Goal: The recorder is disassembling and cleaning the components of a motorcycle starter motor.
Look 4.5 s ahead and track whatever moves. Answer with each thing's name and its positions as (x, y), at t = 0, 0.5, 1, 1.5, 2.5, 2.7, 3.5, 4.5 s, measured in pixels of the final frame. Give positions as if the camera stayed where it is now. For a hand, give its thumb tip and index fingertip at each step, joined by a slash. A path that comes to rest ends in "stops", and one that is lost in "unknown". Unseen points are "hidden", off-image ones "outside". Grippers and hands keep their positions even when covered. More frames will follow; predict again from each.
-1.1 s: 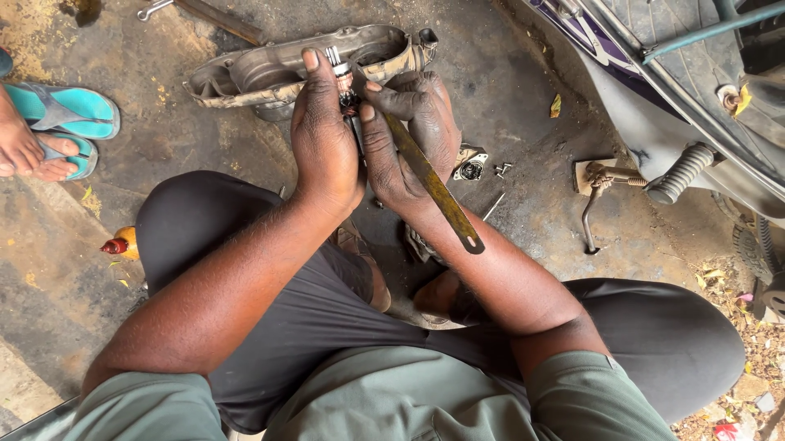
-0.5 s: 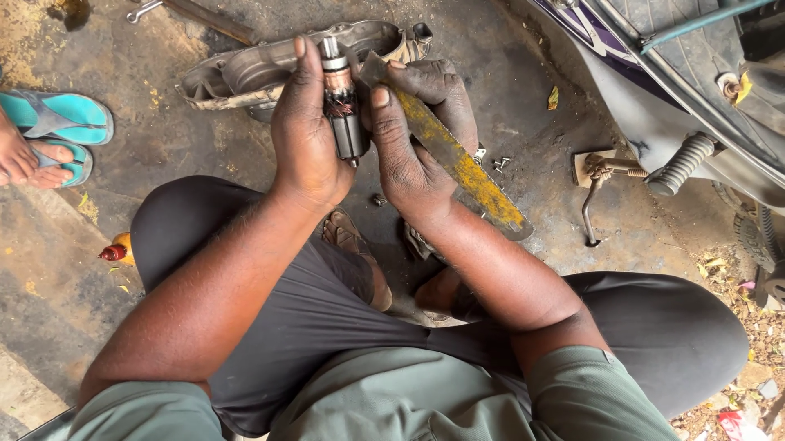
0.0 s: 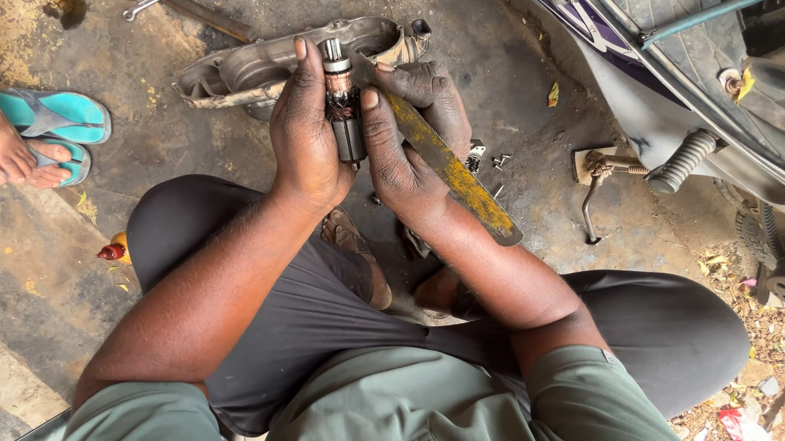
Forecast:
yellow hacksaw blade: (438, 153) (435, 155) (410, 164) (401, 164) (428, 170) (422, 173) (407, 172) (404, 172)
left hand: (297, 54)/(345, 54) (301, 58)/(345, 58) (298, 57)/(342, 59) (295, 67)/(341, 70) (308, 77)/(359, 70) (303, 76)/(355, 69) (286, 67)/(337, 66) (283, 63)/(332, 70)
right hand: (375, 94)/(381, 78) (374, 97)/(381, 78) (362, 98)/(375, 84) (359, 96)/(366, 83) (389, 118)/(398, 99) (384, 118)/(391, 97) (360, 108)/(369, 90) (357, 108)/(366, 97)

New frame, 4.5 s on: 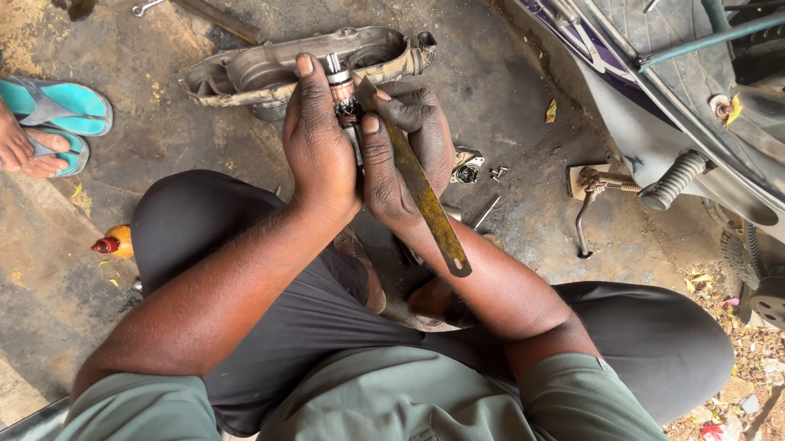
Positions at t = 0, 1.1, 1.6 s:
starter motor armature: (347, 113) (344, 95) (351, 107)
yellow hacksaw blade: (416, 179) (447, 143) (438, 147)
left hand: (301, 68)/(346, 77) (311, 23)/(356, 62) (323, 39)/(360, 71)
right hand: (373, 115)/(382, 104) (389, 91)/(388, 79) (385, 99)/(388, 92)

